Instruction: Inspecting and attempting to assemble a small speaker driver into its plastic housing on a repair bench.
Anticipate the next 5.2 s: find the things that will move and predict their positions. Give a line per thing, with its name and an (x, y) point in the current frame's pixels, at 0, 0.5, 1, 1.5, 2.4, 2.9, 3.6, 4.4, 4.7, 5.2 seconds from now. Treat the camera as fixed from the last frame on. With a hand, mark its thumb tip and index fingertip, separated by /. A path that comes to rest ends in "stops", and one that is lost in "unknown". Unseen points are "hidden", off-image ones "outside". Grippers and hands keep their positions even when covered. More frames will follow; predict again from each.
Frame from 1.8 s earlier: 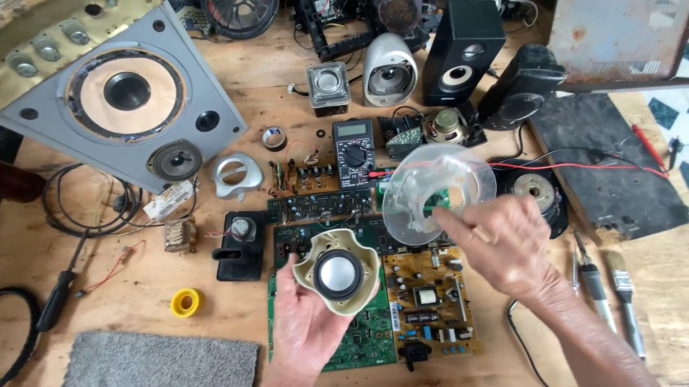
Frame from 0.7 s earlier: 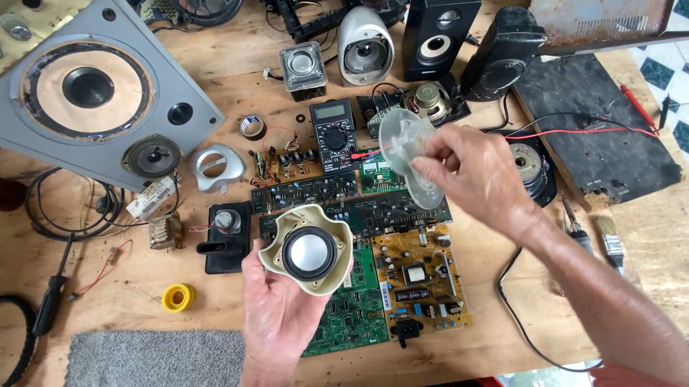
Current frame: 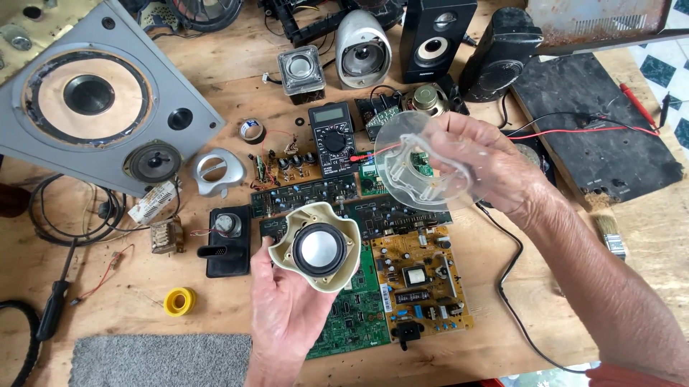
small speaker driver in beige plastic housing: (318, 247) (334, 230) (358, 230) (367, 244) (371, 247) (366, 257) (364, 266) (368, 270) (369, 265) (350, 263)
clear plastic speaker cover ring: (423, 162) (421, 180) (338, 222) (336, 249) (355, 251) (337, 259) (366, 264) (369, 271) (380, 266) (449, 229)
left hand: (268, 237)/(307, 217) (283, 232)/(325, 201) (313, 230)/(345, 209) (318, 233)/(350, 213) (316, 227)/(360, 214) (317, 230)/(362, 223) (321, 231)/(364, 223) (321, 237)/(356, 231) (324, 237)/(356, 230) (306, 240)/(336, 230)
right hand: (433, 140)/(428, 144) (435, 171)/(442, 163) (400, 249)/(376, 226) (413, 263)/(382, 255) (413, 262)/(380, 266) (395, 290)/(386, 235) (408, 330)/(383, 215) (420, 265)/(420, 267) (435, 262)/(431, 260) (504, 247)/(499, 243)

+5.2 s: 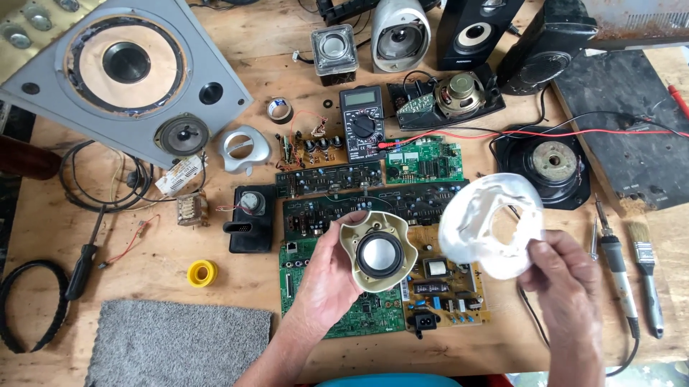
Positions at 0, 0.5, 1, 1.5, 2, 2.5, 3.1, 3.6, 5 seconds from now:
small speaker driver in beige plastic housing: (378, 252) (374, 253) (367, 249) (381, 251) (384, 267) (381, 278) (369, 254) (372, 256) (388, 260)
clear plastic speaker cover ring: (491, 226) (482, 239) (474, 234) (474, 234) (474, 234) (474, 234) (475, 232) (480, 228) (390, 263)
left hand: (336, 225)/(366, 217) (330, 232)/(358, 218) (319, 234)/(350, 217) (334, 242)/(364, 221) (341, 250)/(374, 237) (339, 247)/(376, 233) (328, 227)/(366, 217) (332, 228)/(368, 219) (340, 231)/(371, 220)
right hand: (536, 248)/(531, 243) (522, 250)/(514, 252) (518, 252)/(515, 244) (448, 303)/(470, 237) (388, 296)/(392, 231) (418, 329)/(410, 236) (483, 249)/(484, 238) (490, 248)/(491, 239) (424, 281)/(399, 274)

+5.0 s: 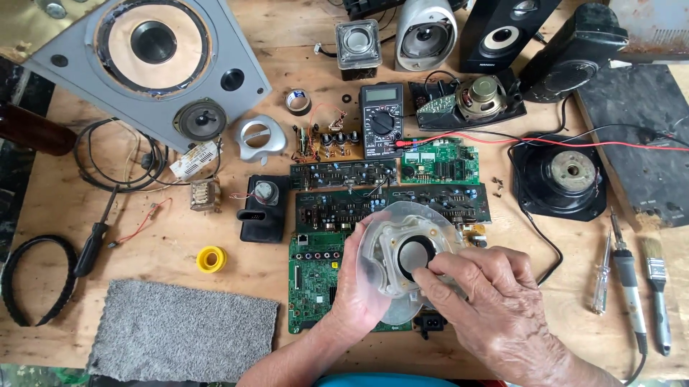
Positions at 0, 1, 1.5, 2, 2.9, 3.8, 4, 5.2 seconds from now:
left hand: (359, 225)/(389, 217) (367, 228)/(398, 218) (360, 224)/(401, 224) (395, 264)/(389, 211) (390, 262)/(383, 208) (403, 267)/(390, 209) (405, 266)/(391, 212) (410, 268)/(408, 218)
right hand: (445, 281)/(419, 272) (398, 303)/(401, 237) (393, 301)/(400, 235) (391, 294)/(393, 232) (435, 243)/(411, 206) (434, 240)/(417, 214) (434, 240)/(420, 215) (443, 244)/(426, 216)

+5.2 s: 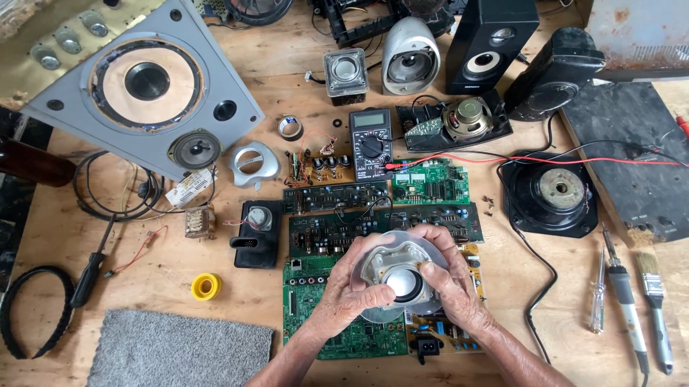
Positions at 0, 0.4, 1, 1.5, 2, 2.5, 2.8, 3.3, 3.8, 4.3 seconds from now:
small speaker driver in beige plastic housing: (398, 279) (396, 286) (399, 294) (396, 290) (399, 285) stops
left hand: (392, 291)/(391, 240) (392, 298)/(390, 253) (394, 311)/(393, 262) (391, 304)/(390, 256) (392, 297)/(389, 254) (389, 296)/(385, 253) (388, 297)/(383, 252) (392, 292)/(386, 249) (389, 294)/(381, 245) (386, 292)/(383, 251)
right hand: (425, 266)/(410, 237) (421, 272)/(408, 241) (426, 282)/(414, 247) (425, 279)/(406, 248) (425, 269)/(405, 247) (422, 268)/(407, 242) (426, 267)/(412, 237) (425, 267)/(411, 239) (422, 269)/(403, 240) (520, 196)/(513, 194)

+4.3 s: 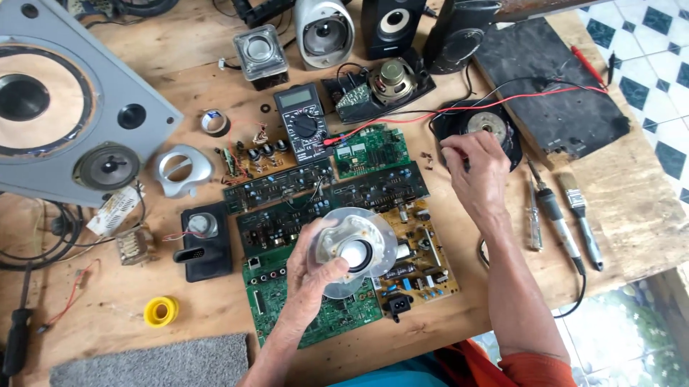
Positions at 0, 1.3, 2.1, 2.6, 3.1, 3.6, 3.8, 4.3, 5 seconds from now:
small speaker driver in beige plastic housing: (352, 254) (349, 257) (329, 262) (331, 260) (330, 258) (332, 253) (328, 246) (305, 235) (314, 237)
clear plastic speaker cover ring: (352, 252) (349, 252) (331, 259) (334, 257) (332, 257) (335, 257) (333, 249) (313, 239) (320, 240)
left hand: (344, 263)/(334, 226) (342, 271)/(331, 226) (337, 270)/(326, 227) (334, 264)/(323, 223) (332, 261)/(320, 221) (323, 259)/(319, 220) (320, 254)/(313, 216) (297, 246)/(281, 215) (311, 252)/(290, 215)
right hand: (450, 144)/(443, 144) (429, 150)/(431, 153) (326, 253)/(324, 261) (321, 244)/(329, 252) (328, 245)/(333, 244) (320, 241)/(331, 239) (349, 217)/(347, 209) (546, 194)/(544, 183) (543, 243)/(546, 221)

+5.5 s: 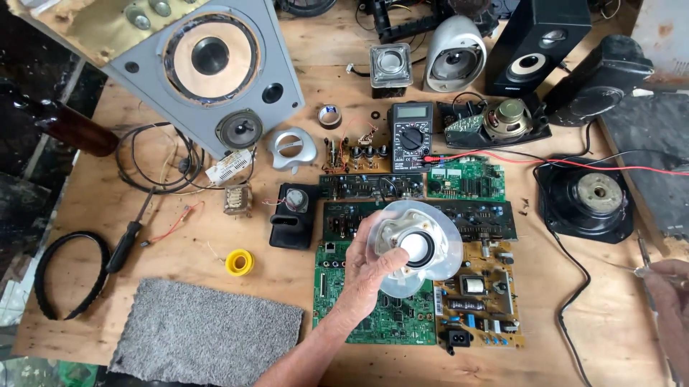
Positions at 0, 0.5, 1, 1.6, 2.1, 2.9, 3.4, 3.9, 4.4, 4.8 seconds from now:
small speaker driver in beige plastic housing: (412, 247) (414, 245) (412, 251) (415, 251) (415, 250) (402, 239) (397, 234) (405, 239) (411, 243) (411, 241)
clear plastic speaker cover ring: (415, 247) (415, 245) (414, 250) (417, 250) (417, 250) (406, 241) (400, 236) (408, 241) (414, 245) (414, 245)
clear-handled tester screwdriver: (659, 274) (590, 251) (481, 235) (472, 228) (467, 229) (428, 249) (450, 247) (451, 244) (478, 254) (466, 247)
left hand: (403, 255)/(396, 216) (405, 254)/(401, 214) (405, 260)/(394, 218) (409, 260)/(395, 218) (409, 260)/(401, 218) (402, 249)/(387, 213) (395, 243)/(381, 208) (405, 249)/(389, 212) (412, 254)/(396, 217) (412, 254)/(396, 218)
right hand: (650, 271)/(650, 267) (663, 229)/(636, 218) (500, 247)/(519, 225) (486, 241)/(501, 218) (470, 242)/(493, 215) (427, 273)/(457, 259) (434, 281)/(455, 244) (457, 271)/(451, 248) (464, 274)/(460, 241) (459, 280)/(449, 264)

